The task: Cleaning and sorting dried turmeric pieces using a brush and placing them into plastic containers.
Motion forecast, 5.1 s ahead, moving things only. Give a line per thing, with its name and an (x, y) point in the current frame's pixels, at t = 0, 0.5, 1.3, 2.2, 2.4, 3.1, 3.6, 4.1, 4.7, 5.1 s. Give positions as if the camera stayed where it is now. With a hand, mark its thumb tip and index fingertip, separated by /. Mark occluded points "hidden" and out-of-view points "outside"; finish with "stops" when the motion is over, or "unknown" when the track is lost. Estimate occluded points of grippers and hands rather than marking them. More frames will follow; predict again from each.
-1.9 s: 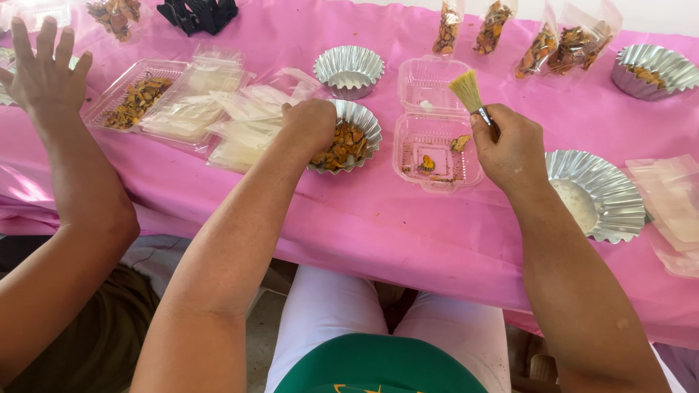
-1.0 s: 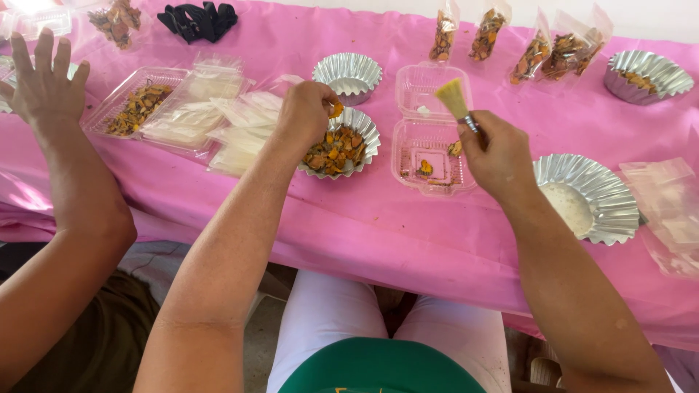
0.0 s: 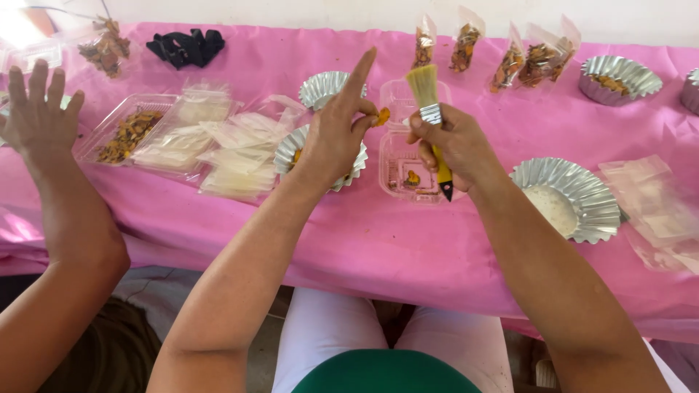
yellow-handled paintbrush: (431, 120) (437, 121) (438, 127) (411, 134) (430, 127) (457, 112) (447, 122) (442, 122) (438, 125) (430, 128)
yellow-orange dried turmeric slice: (382, 116) (409, 127) hidden (376, 118) (372, 110) (430, 163) stops
left hand: (375, 121)/(372, 57) (398, 131)/(396, 65) (397, 134)/(435, 107) (379, 128)/(381, 119) (368, 120)/(370, 112) (384, 145)/(388, 142) (314, 157)/(314, 156) (302, 177)/(304, 164) (299, 172)/(308, 164) (318, 147)/(325, 133)
right hand: (410, 123)/(414, 127) (414, 130)/(418, 120) (420, 122)/(421, 122) (397, 146)/(408, 153) (415, 134)/(426, 143) (442, 117)/(457, 128) (433, 123)/(448, 133) (432, 127)/(443, 134) (427, 129)/(436, 134) (416, 133)/(424, 131)

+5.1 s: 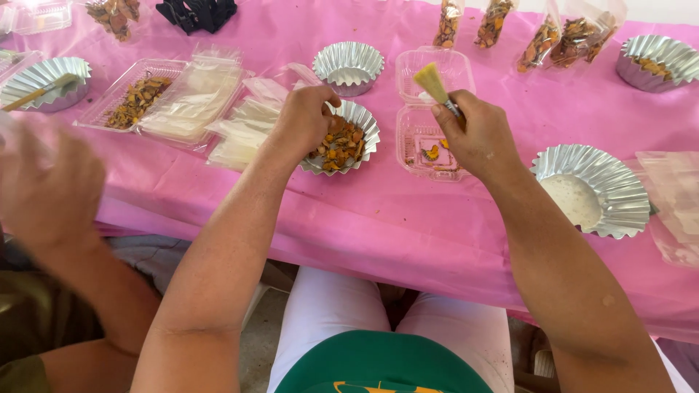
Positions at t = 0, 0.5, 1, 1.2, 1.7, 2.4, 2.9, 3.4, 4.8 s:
yellow-handled paintbrush: (450, 106) (424, 117) (443, 103) (443, 109) (438, 104) (418, 104) (473, 90) (467, 97) (431, 117)
round orange-brown dried turmeric slice: hidden (379, 106) (404, 85) (429, 96) (418, 101) (392, 92) (459, 162) stops
left hand: (330, 122)/(338, 107) (380, 109)/(374, 78) (385, 100)/(385, 46) (406, 108)/(425, 73) (407, 114)/(399, 77) (385, 100)/(363, 69) (411, 123)/(432, 103) (332, 140)/(341, 136) (379, 120)/(384, 116)
right hand: (435, 111)/(443, 109) (426, 125)/(430, 121) (436, 104)/(435, 114) (430, 102)/(423, 102) (421, 115)/(426, 99) (418, 116)/(425, 106) (460, 90)/(473, 103) (456, 98)/(468, 111) (429, 125)/(437, 125)

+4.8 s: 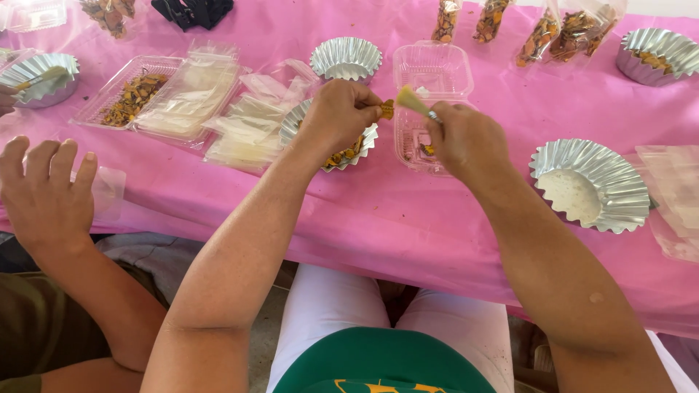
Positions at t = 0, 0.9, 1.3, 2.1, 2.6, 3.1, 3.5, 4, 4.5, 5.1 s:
yellow-handled paintbrush: (430, 114) (443, 106) (445, 111) (439, 108) (477, 84) (466, 93) (462, 101) (424, 121) (436, 113) (439, 125)
golden-brown dried turmeric slice: (387, 109) (391, 100) (394, 98) (398, 92) hidden hidden hidden hidden hidden hidden
left hand: (378, 117)/(383, 112) (385, 105)/(394, 95) (385, 97)/(396, 88) (391, 93)/(396, 84) (429, 129)/(428, 125) (333, 132)/(339, 137) (353, 135)/(353, 131) (355, 117)/(359, 114) (358, 147)/(361, 140) (384, 114)/(387, 110)
right hand: (428, 122)/(436, 121) (432, 114)/(433, 135) (436, 111)/(435, 131) (432, 115)/(438, 124) (461, 85)/(474, 103) (456, 94)/(470, 113) (448, 103)/(458, 111) (420, 125)/(425, 117) (426, 121)/(432, 114) (434, 130)/(442, 131)

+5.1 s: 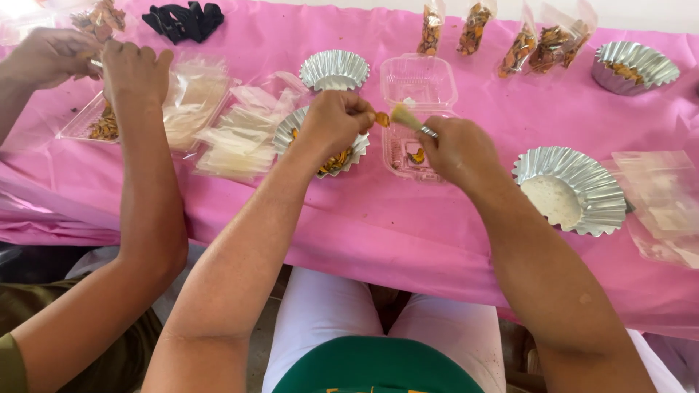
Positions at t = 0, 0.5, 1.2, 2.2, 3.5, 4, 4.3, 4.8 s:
yellow-handled paintbrush: (426, 131) (442, 106) (444, 105) (469, 94) hidden hidden hidden (486, 221)
small orange dried turmeric slice: (381, 119) (391, 105) (416, 116) (409, 113) hidden hidden hidden hidden
left hand: (372, 121)/(375, 118) (381, 108)/(386, 102) (408, 115)/(413, 114) (405, 116)/(408, 114) (319, 143)/(320, 149) (346, 153)/(351, 149) (334, 172)/(335, 162) (322, 150)/(326, 149)
right hand: (421, 136)/(429, 137) (428, 110)/(430, 127) (422, 112)/(425, 98) (455, 96)/(468, 104) unknown

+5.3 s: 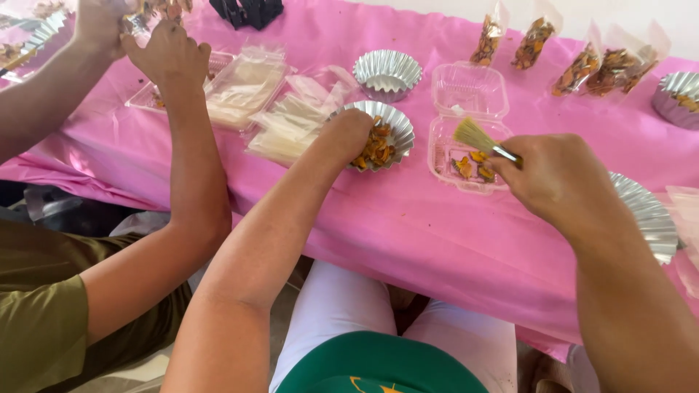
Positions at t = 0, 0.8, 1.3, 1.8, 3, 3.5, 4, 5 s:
yellow-handled paintbrush: (501, 152) (474, 120) (437, 134) (474, 118) (492, 113) (480, 116) (497, 107) (497, 113)
small dark dried turmeric piece: hidden hidden (402, 123) (419, 121) (456, 119) (424, 110) (453, 129) hidden
left hand: (358, 140)/(359, 138) (369, 128)/(366, 122) (409, 130)/(411, 114) (416, 131)/(425, 113) (456, 127)/(450, 123) (421, 116)/(420, 112) (446, 131)/(444, 128) (359, 139)/(365, 136)
right hand: (494, 160)/(503, 172) (466, 128)/(469, 125) (434, 142)/(437, 132) (465, 124)/(472, 125) (462, 121)/(470, 102) (472, 118)/(481, 123) (487, 109)/(497, 115) (485, 113)/(495, 121)

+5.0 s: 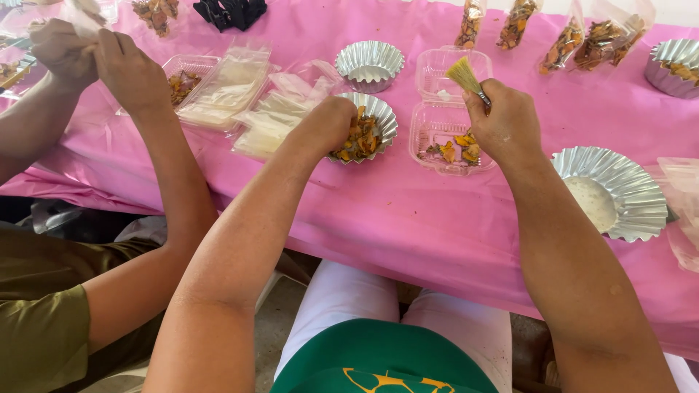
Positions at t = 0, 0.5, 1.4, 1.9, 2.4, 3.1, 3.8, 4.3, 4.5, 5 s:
yellow-handled paintbrush: (481, 96) (464, 101) (465, 102) (470, 101) (460, 98) (459, 105) (460, 110) (498, 85) (495, 87) (471, 124)
long orange dried turmeric slice: hidden (345, 108) (407, 93) (447, 100) (443, 101) (441, 102) (418, 81) (446, 102) hidden hidden
left hand: (346, 133)/(352, 129) (348, 123)/(354, 105) (411, 99)/(402, 71) (442, 102)/(458, 61) (446, 108)/(442, 100) (439, 112)/(443, 108) (409, 81)/(413, 75) (445, 101)/(448, 99) (454, 122)/(448, 120) (430, 86)/(437, 80)
right hand: (468, 97)/(480, 105) (454, 104)/(460, 103) (449, 105)/(460, 111) (451, 103)/(450, 92) (443, 110)/(447, 97) (443, 120)/(445, 114) (450, 122)/(462, 127) (485, 89)/(497, 99) (481, 91)/(493, 101) (464, 132)/(473, 136)

